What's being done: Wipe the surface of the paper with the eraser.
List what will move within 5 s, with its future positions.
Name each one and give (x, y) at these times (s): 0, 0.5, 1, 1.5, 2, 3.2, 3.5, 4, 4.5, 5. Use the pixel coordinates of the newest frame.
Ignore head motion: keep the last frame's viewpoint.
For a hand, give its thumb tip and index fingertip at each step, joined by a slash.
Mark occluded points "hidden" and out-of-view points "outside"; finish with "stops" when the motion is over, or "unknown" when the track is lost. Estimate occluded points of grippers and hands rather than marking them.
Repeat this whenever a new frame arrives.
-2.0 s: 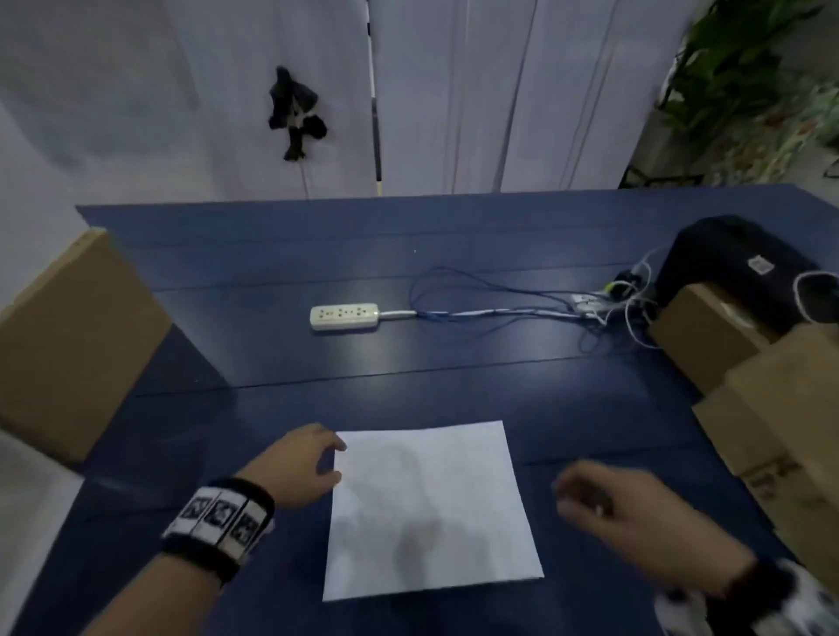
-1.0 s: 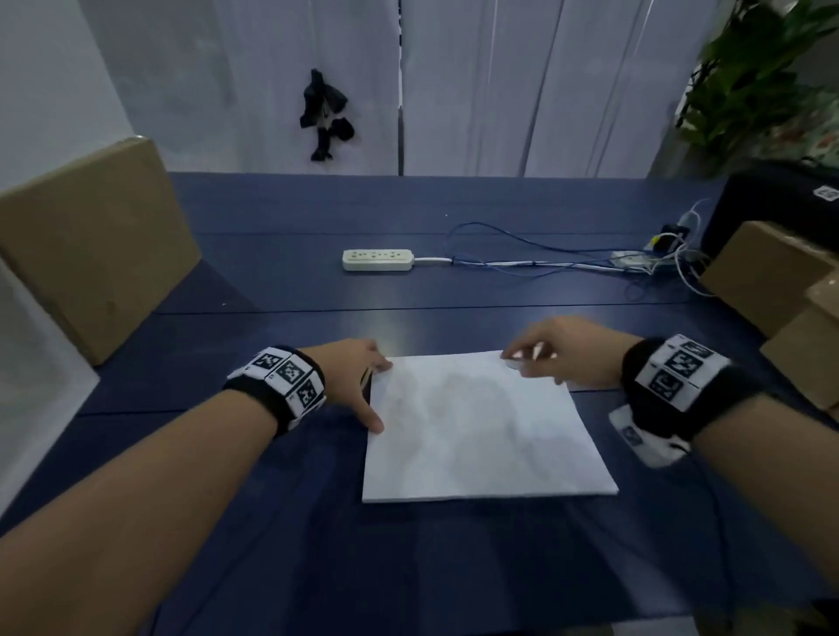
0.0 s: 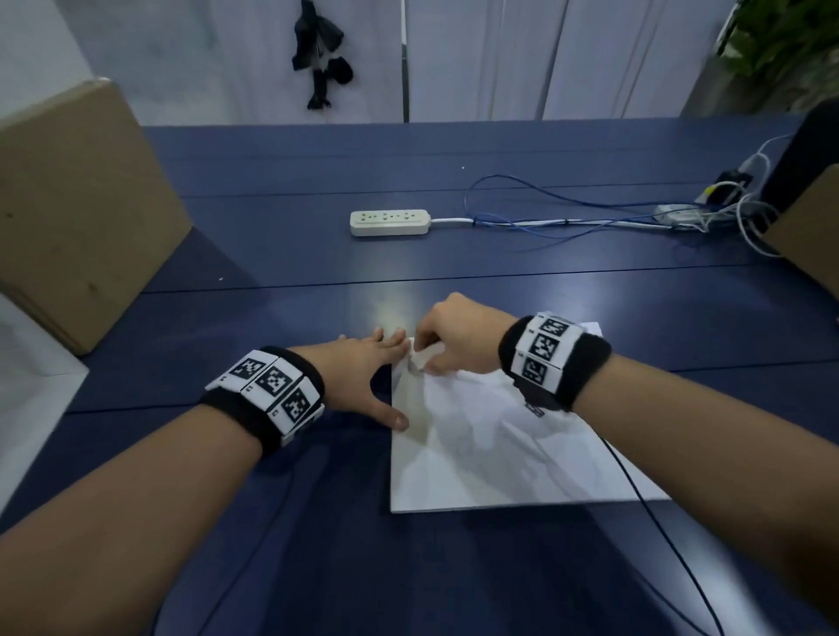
small white eraser: (425, 355) (422, 397) (429, 399) (426, 354) (433, 346) (437, 343) (439, 381) (443, 339) (444, 377) (453, 392)
left hand: (406, 425)/(409, 336) (407, 426)/(410, 337) (403, 440)/(408, 337) (403, 441)/(409, 338) (403, 441)/(409, 337) (402, 442)/(408, 338) (403, 442)/(409, 338) (404, 442)/(410, 335) (401, 441)/(414, 337) (414, 437)/(414, 339)
right hand: (427, 369)/(421, 349) (433, 404)/(422, 393) (436, 406)/(426, 393) (428, 363)/(423, 350) (431, 357)/(430, 345) (435, 354)/(434, 343) (443, 388)/(439, 377) (440, 352)/(440, 340) (448, 387)/(441, 373) (451, 404)/(449, 387)

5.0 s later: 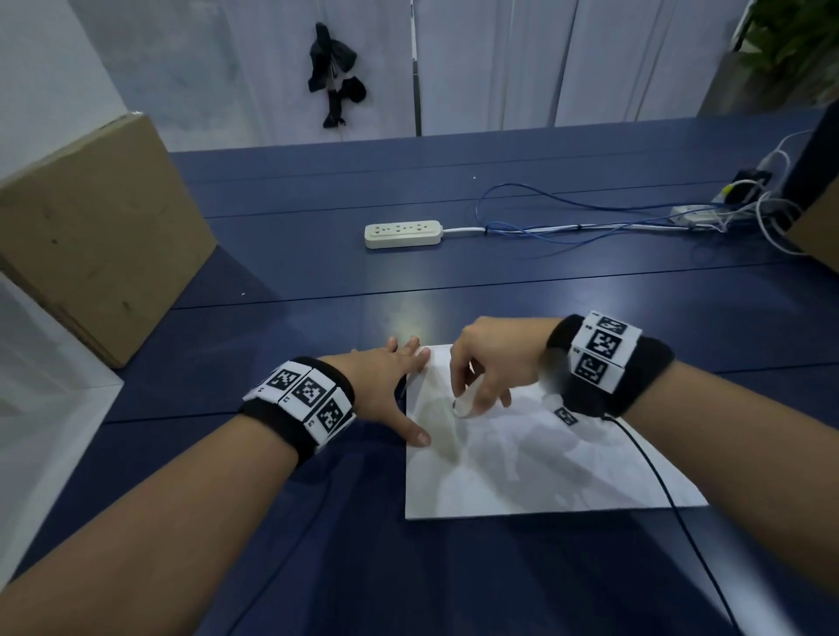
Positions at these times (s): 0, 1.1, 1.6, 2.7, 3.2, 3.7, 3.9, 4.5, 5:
small white eraser: (467, 399) (458, 354) (463, 395) (463, 344) (466, 395) (469, 400) (463, 354) (462, 376) (467, 344)
left hand: (429, 444)/(428, 347) (436, 446)/(428, 362) (437, 446)/(423, 373) (432, 447)/(421, 370) (430, 445)/(422, 364) (430, 445)/(427, 364) stops
right hand: (465, 411)/(462, 394) (460, 364)/(465, 354) (473, 401)/(473, 384) (468, 359)/(469, 344) (479, 400)/(474, 387) (483, 406)/(480, 392) (467, 364)/(473, 352) (467, 374)/(474, 367) (462, 350)/(474, 343)

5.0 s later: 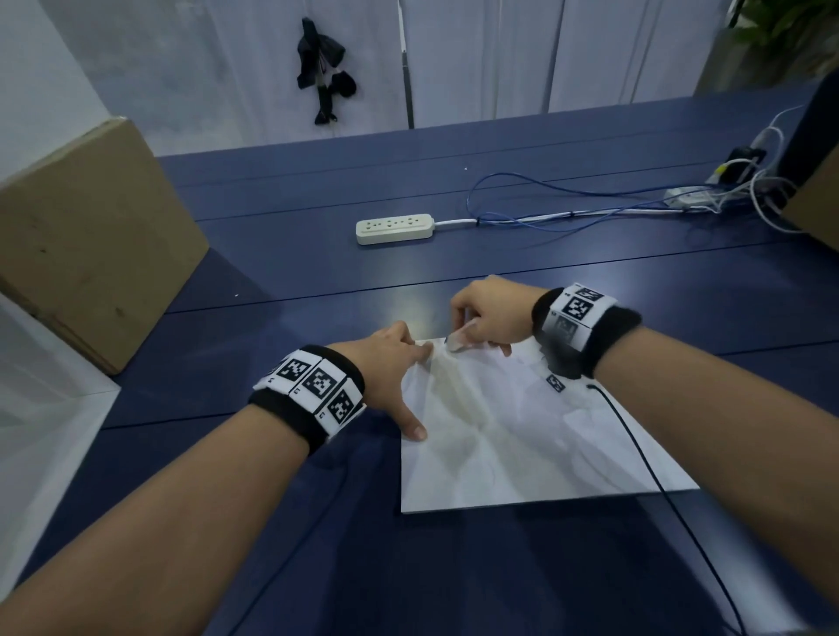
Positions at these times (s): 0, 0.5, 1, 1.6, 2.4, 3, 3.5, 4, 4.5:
small white eraser: (459, 337) (462, 368) (465, 380) (461, 354) (466, 372) (466, 355) (463, 336) (471, 361) (478, 395)
left hand: (423, 440)/(425, 355) (423, 441)/(425, 353) (422, 441)/(425, 357) (422, 442)/(427, 356) (423, 441)/(430, 354) (440, 424)/(434, 346) stops
right hand: (454, 343)/(465, 336) (463, 369)/(471, 362) (467, 379)/(472, 372) (461, 360)/(472, 353) (468, 368)/(476, 363) (463, 361)/(474, 351) (455, 345)/(471, 337) (469, 367)/(482, 359) (480, 399)/(486, 389)

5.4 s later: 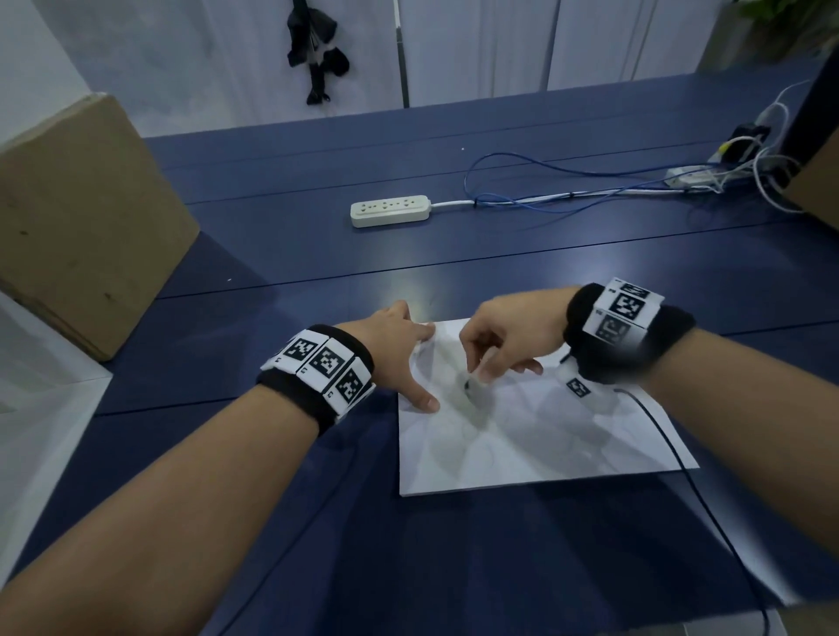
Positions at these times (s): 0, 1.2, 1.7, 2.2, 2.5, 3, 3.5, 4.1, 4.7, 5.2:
small white eraser: (478, 376) (483, 370) (478, 343) (478, 316) (481, 344) (483, 316) (488, 362) (491, 320) (492, 339) (492, 321)
right hand: (479, 379)/(485, 369) (479, 375)/(490, 362) (471, 350)/(485, 336) (467, 323)/(483, 315) (476, 352)/(490, 338) (471, 327)/(488, 317) (482, 367)/(496, 355) (479, 330)/(499, 320) (481, 348)/(498, 335) (478, 331)/(497, 320)

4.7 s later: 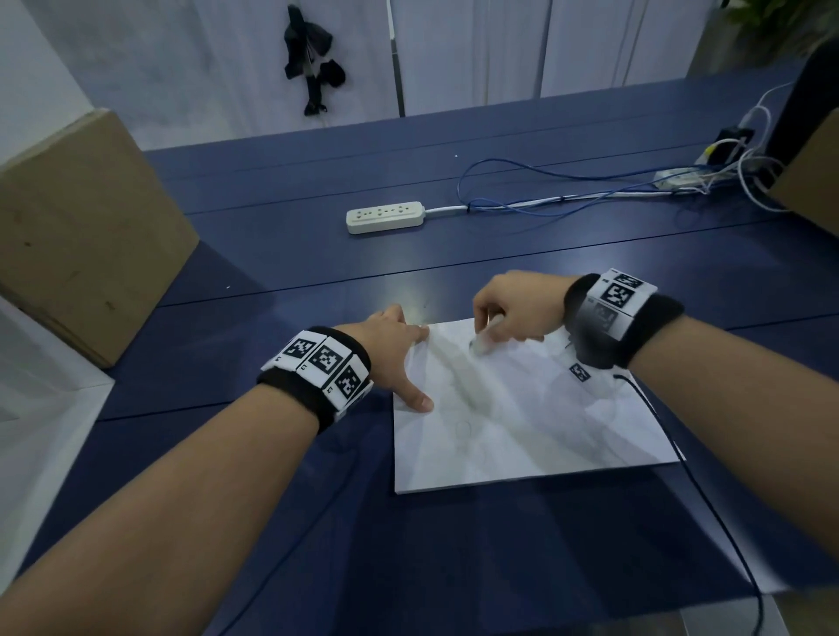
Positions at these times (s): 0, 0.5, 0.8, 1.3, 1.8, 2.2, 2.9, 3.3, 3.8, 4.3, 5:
small white eraser: (484, 340) (483, 322) (479, 329) (482, 336) (475, 367) (472, 373) (488, 372) (486, 360) (488, 358) (428, 429) (434, 458)
left hand: (433, 407)/(426, 327) (433, 409)/(426, 328) (432, 408)/(425, 329) (433, 409)/(423, 328) (432, 407)/(424, 332) (431, 408)/(423, 332) (431, 407)/(421, 327) (431, 408)/(423, 327) (409, 469)/(403, 360) stops
right hand: (473, 349)/(490, 336) (470, 332)/(488, 321) (470, 340)/(486, 328) (475, 346)/(492, 336) (474, 369)/(482, 361) (469, 381)/(477, 370) (481, 377)/(497, 365) (475, 367)/(495, 356) (474, 366)/(493, 355) (425, 429)/(431, 418) (435, 462)/(441, 456)

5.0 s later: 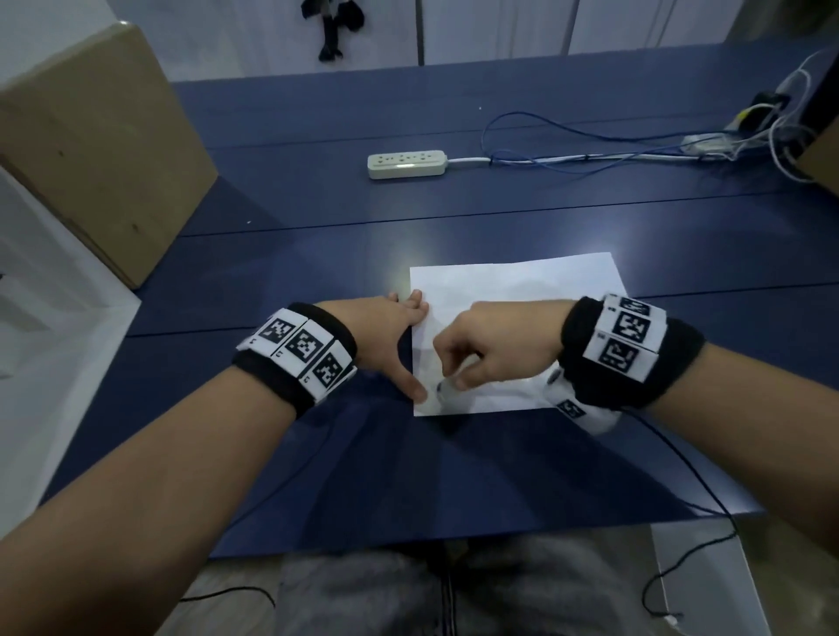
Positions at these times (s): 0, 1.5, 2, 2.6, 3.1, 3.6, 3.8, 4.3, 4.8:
small white eraser: (452, 382) (458, 379) (465, 363) (466, 356) (460, 378) (471, 322) (474, 383) (473, 377) (468, 319)
left hand: (425, 398)/(426, 299) (423, 398)/(426, 300) (423, 398)/(426, 299) (422, 397)/(426, 298) (423, 398)/(424, 298) (422, 395)/(428, 296) (421, 397)/(426, 297) (421, 399)/(429, 298) (424, 397)/(443, 314)
right hand: (452, 386)/(459, 380) (461, 375)/(466, 371) (461, 363)/(463, 358) (468, 353)/(470, 351) (458, 381)/(460, 376) (461, 328)/(476, 319) (477, 380)/(479, 376) (472, 376)/(474, 371) (465, 319)/(470, 314)

